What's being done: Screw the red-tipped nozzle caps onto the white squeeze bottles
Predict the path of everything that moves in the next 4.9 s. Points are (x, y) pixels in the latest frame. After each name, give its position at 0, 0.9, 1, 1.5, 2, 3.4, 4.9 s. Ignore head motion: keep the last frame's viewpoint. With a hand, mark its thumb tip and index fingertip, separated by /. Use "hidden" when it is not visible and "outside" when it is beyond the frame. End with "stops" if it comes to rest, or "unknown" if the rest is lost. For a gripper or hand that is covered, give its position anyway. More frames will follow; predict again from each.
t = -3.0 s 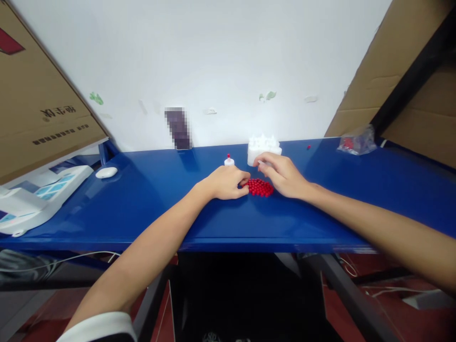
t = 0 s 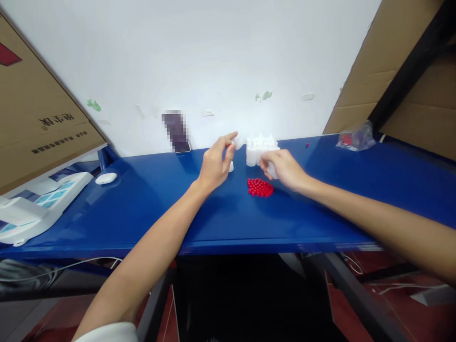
left hand: (235, 146)/(235, 150) (229, 149)/(225, 156) (229, 149)/(224, 157) (232, 146)/(226, 155) (263, 173)/(257, 173) (229, 141)/(225, 150) (268, 164)/(263, 161)
right hand: (260, 154)/(265, 169) (261, 160)/(271, 173) (260, 160)/(269, 173) (261, 160)/(262, 171) (255, 174)/(255, 164) (257, 152)/(262, 160) (256, 167)/(250, 165)

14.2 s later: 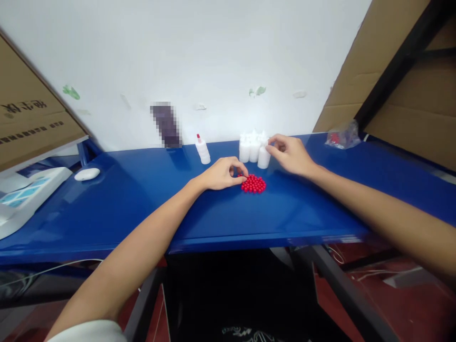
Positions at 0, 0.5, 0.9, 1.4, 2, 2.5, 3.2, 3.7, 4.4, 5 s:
white squeeze bottle: (264, 157) (263, 157) (261, 157) (261, 157) (259, 159) (264, 160) (264, 160) (261, 162) (264, 162) (263, 166)
left hand: (245, 180)/(247, 179) (242, 180)/(243, 179) (243, 170)/(242, 172) (248, 178)/(233, 180) (247, 177)/(234, 181) (245, 175)/(234, 180) (248, 175)/(236, 179) (246, 175)/(238, 179) (245, 174)/(234, 183) (254, 168)/(244, 179)
right hand: (267, 149)/(266, 149) (267, 149)/(272, 147) (271, 150)/(271, 151) (268, 150)/(264, 147) (261, 153)/(259, 151) (262, 152)/(264, 153) (263, 153)/(261, 152) (260, 154)/(257, 158) (255, 164)/(254, 164) (255, 170)/(254, 169)

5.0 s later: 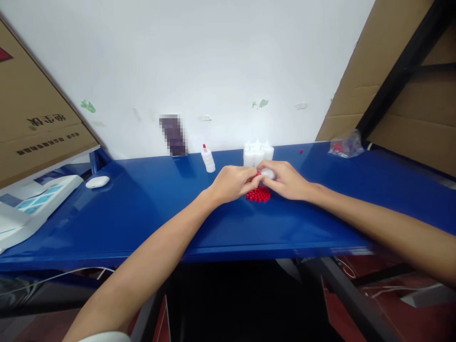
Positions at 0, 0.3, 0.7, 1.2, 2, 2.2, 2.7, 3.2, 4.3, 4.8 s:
left hand: (259, 177)/(249, 187) (261, 178)/(250, 187) (267, 183)/(255, 189) (268, 174)/(261, 182) (248, 167)/(237, 177) (261, 173)/(248, 182) (267, 184)/(255, 186) (269, 185)/(256, 189) (241, 161)/(230, 169) (236, 157)/(225, 168)
right hand: (259, 178)/(259, 177) (254, 190)/(259, 182) (263, 164)/(272, 177) (267, 157)/(259, 174) (266, 159)/(271, 179) (268, 162)/(270, 180) (258, 182)/(252, 177) (264, 183)/(255, 176) (267, 157)/(271, 176) (264, 159)/(262, 172)

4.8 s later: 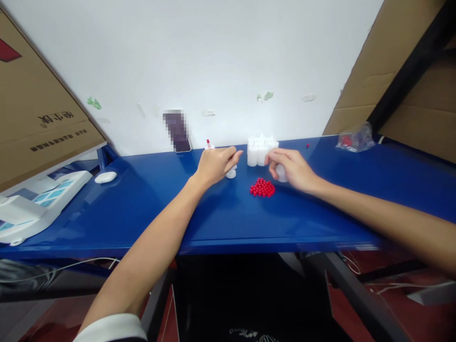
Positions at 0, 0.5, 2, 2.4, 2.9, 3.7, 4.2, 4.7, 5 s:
white nozzle cap: (281, 173) (281, 172) (285, 171) (285, 166) (293, 167) (275, 172) (275, 173) (274, 172) (277, 170)
left hand: (240, 152)/(229, 163) (259, 165)/(243, 175) (290, 196)/(269, 186) (291, 200)/(275, 190) (288, 195)/(273, 191) (239, 148)/(232, 156) (238, 150)/(229, 159) (241, 155)/(229, 166) (243, 156)/(229, 168)
right hand: (269, 154)/(266, 167) (269, 163)/(265, 161) (279, 158)/(276, 147) (274, 143)/(271, 147) (284, 144)/(279, 144) (269, 157)/(266, 165) (278, 156)/(295, 169) (266, 177)/(270, 175) (268, 172)/(274, 174)

